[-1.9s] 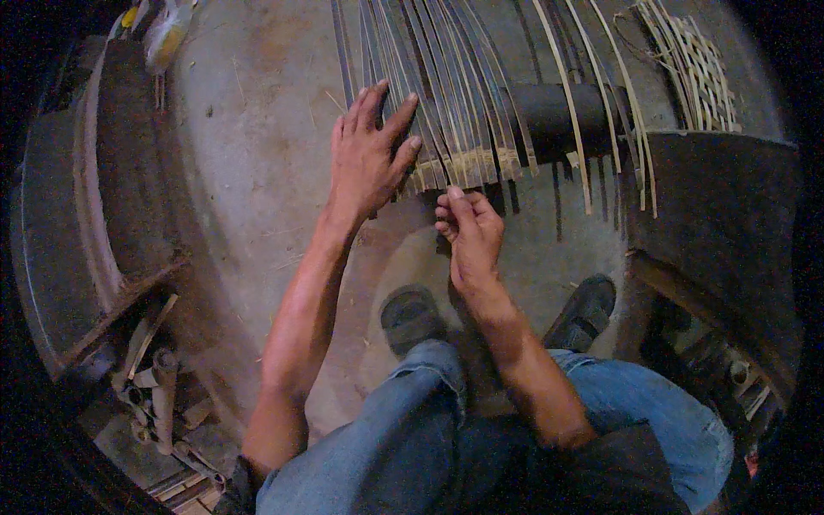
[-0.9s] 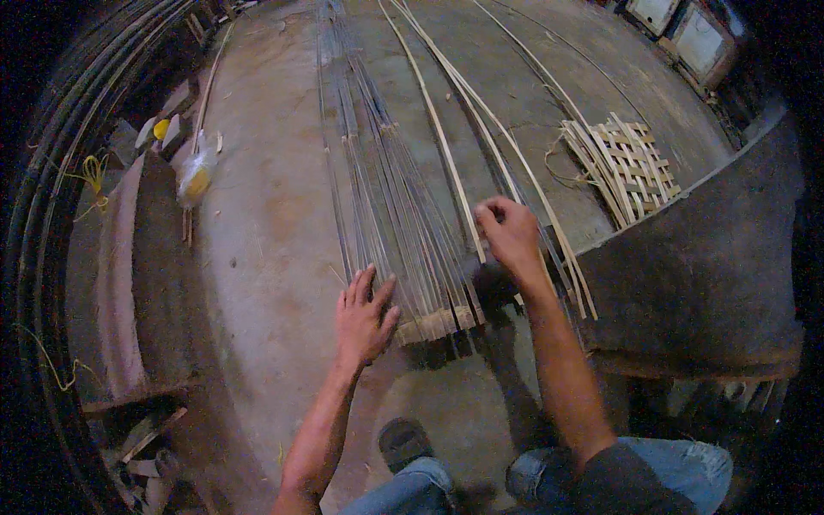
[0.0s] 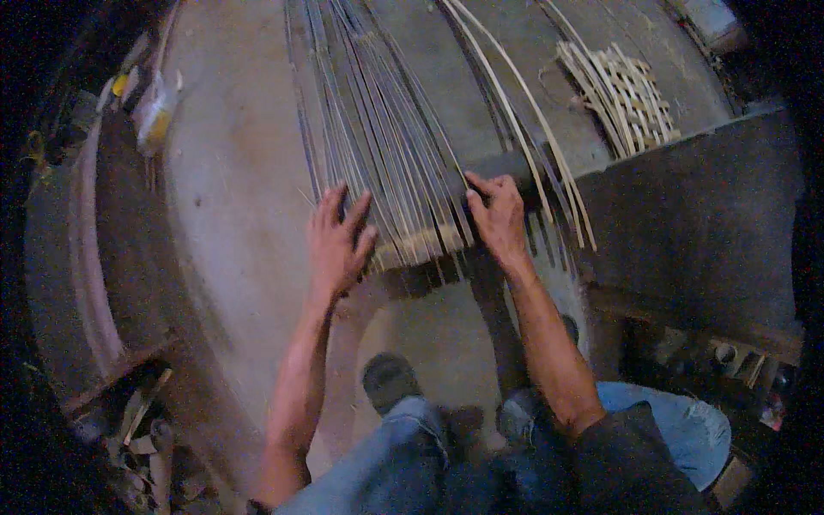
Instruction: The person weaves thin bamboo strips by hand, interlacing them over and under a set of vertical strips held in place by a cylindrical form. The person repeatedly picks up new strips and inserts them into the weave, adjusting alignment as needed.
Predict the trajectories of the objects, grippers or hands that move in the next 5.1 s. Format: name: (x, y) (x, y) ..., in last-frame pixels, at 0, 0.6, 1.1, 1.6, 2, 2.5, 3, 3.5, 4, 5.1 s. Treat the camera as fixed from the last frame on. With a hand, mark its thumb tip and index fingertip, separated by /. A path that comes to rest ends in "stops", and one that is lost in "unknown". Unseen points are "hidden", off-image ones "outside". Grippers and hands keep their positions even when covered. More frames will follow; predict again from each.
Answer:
thin bamboo strip: (422, 97) (454, 132) (400, 161) (416, 166) hidden hidden hidden hidden hidden hidden
thin bamboo strip: (505, 106) (505, 106) (505, 106) (505, 106) (505, 106) (505, 106) (505, 106) (505, 106) (517, 132) (420, 123)
left hand: (371, 233)/(366, 199) (365, 230)/(361, 194) (384, 203)/(368, 174) (394, 206)/(405, 174) (393, 207)/(403, 177) (392, 208)/(405, 176) (395, 209)/(414, 182) (396, 211)/(413, 180) stops
right hand: (473, 194)/(475, 174) (490, 226)/(488, 225) (432, 265)/(439, 269) (443, 251)/(451, 253) (443, 248)/(440, 259) (436, 249)/(441, 244) (445, 255)/(444, 252) (460, 244)/(459, 247) (561, 204)/(551, 208) (475, 224)/(485, 202)

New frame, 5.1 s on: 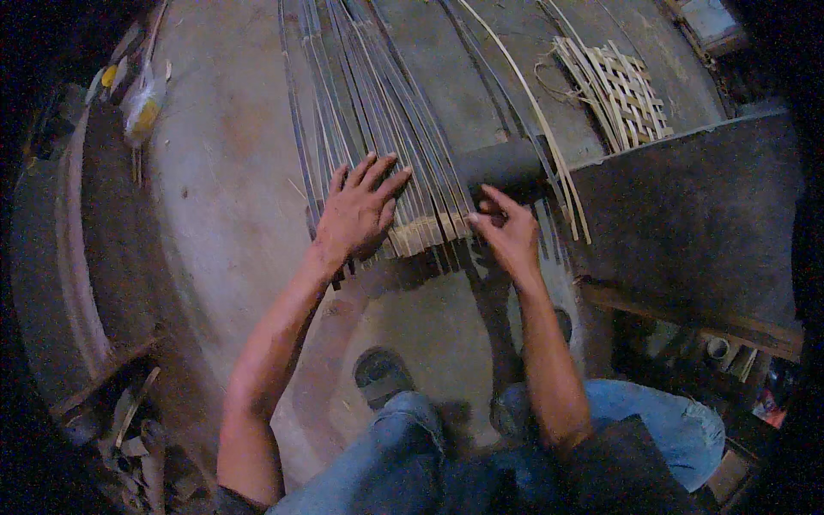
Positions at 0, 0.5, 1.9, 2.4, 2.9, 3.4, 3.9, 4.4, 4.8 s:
thin bamboo strip: (425, 109) (462, 131) (403, 167) hidden hidden hidden hidden hidden hidden
thin bamboo strip: (507, 100) (507, 100) (507, 100) (507, 100) (507, 100) (507, 100) (507, 100) (442, 55) (357, 48)
left hand: (388, 204)/(405, 171) (391, 200)/(410, 167) (389, 198)/(386, 157) (389, 197)/(394, 160) (390, 193)/(392, 161) (407, 176)/(414, 147) (405, 178)/(413, 146) (404, 186)/(409, 151) (407, 186)/(412, 152)
right hand: (472, 215)/(483, 193) (487, 232)/(484, 216) (424, 252)/(424, 254) (423, 249)/(424, 250) (442, 235)/(440, 245) (444, 234)/(440, 248) (518, 219)/(502, 231) (487, 157)/(480, 142) (421, 224)/(416, 205)

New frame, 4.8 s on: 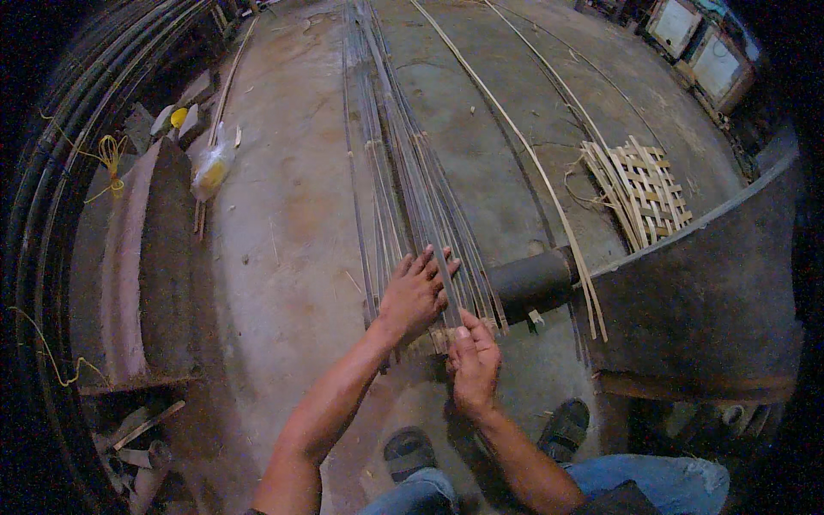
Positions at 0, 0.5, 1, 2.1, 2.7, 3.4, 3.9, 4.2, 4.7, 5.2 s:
thin bamboo strip: (412, 167) (392, 266) (394, 269) (400, 289) (404, 296) (407, 298) hidden hidden hidden hidden
left hand: (447, 291)/(453, 262) (450, 285)/(456, 256) (447, 280)/(448, 248) (396, 275)/(388, 247) (394, 276)/(385, 246) (402, 280)/(380, 243) stops
right hand: (458, 326)/(455, 310) (429, 356)/(420, 351) (419, 353)/(418, 345) (419, 364)/(419, 359) (423, 364)/(432, 363) (416, 358)/(413, 362) (418, 358)/(416, 360) (416, 361)/(419, 358) (416, 360)/(420, 357) (421, 355)/(425, 356)

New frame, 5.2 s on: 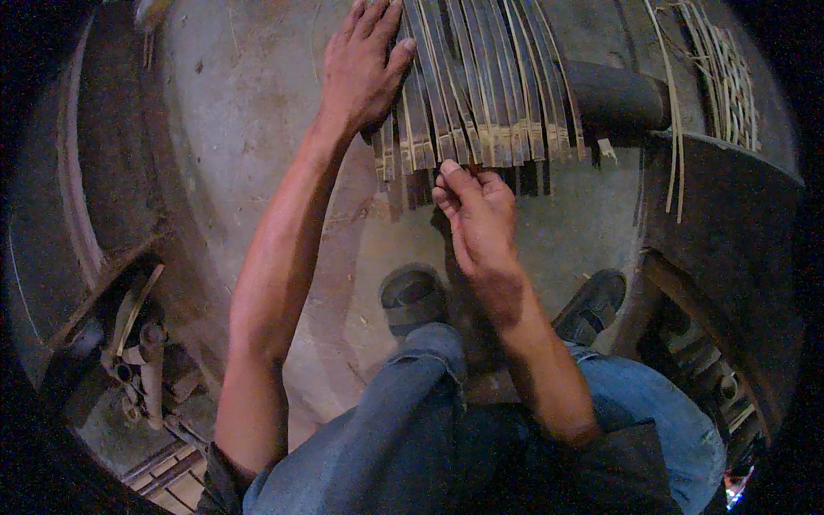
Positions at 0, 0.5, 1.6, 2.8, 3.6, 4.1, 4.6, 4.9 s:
thin bamboo strip: (672, 100) (672, 100) (672, 100) (672, 100) outside outside (464, 35) (467, 39)
left hand: (402, 41)/(390, 5) (408, 42)/(389, 3) (423, 53)/(390, 3) (444, 57)/(421, 6) (452, 75)/(417, 18) (460, 74)/(421, 15) (459, 68)/(424, 10) (459, 67)/(421, 11)
right hand: (445, 166)/(450, 167) (443, 164)/(444, 162) (444, 165)/(447, 163) (500, 157)/(490, 164) (627, 100)/(608, 79) (537, 130)/(546, 100) (478, 176)/(480, 163) (487, 178)/(481, 165)

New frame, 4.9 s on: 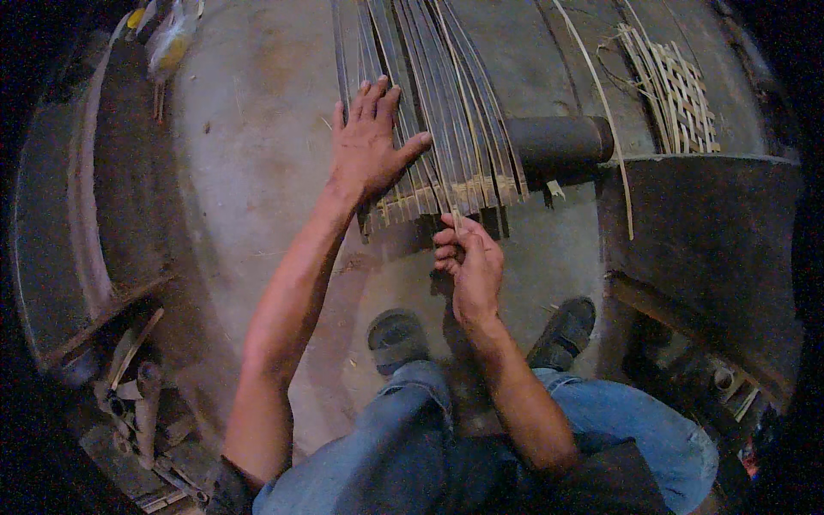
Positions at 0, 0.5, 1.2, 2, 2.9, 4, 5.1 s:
thin bamboo strip: (609, 111) (609, 111) (609, 111) (563, 30) (412, 102) hidden hidden
right hand: (450, 228)/(446, 217) (454, 217)/(449, 221) (454, 211)/(452, 219) (584, 145)/(562, 132) (438, 228)/(442, 203) (460, 216)/(457, 219) (464, 210)/(463, 210)

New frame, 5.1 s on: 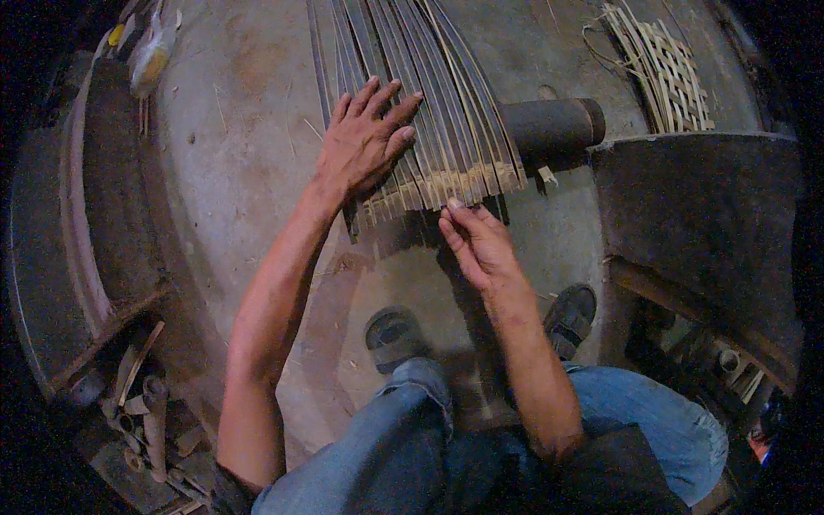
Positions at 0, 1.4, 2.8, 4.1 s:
left hand: (408, 131)/(415, 94) (436, 134)/(412, 90) (450, 129)/(460, 94) (454, 133)/(469, 99)
right hand: (453, 203)/(452, 202) (467, 206)/(465, 206) (482, 191)/(473, 202) (516, 189)/(508, 196)

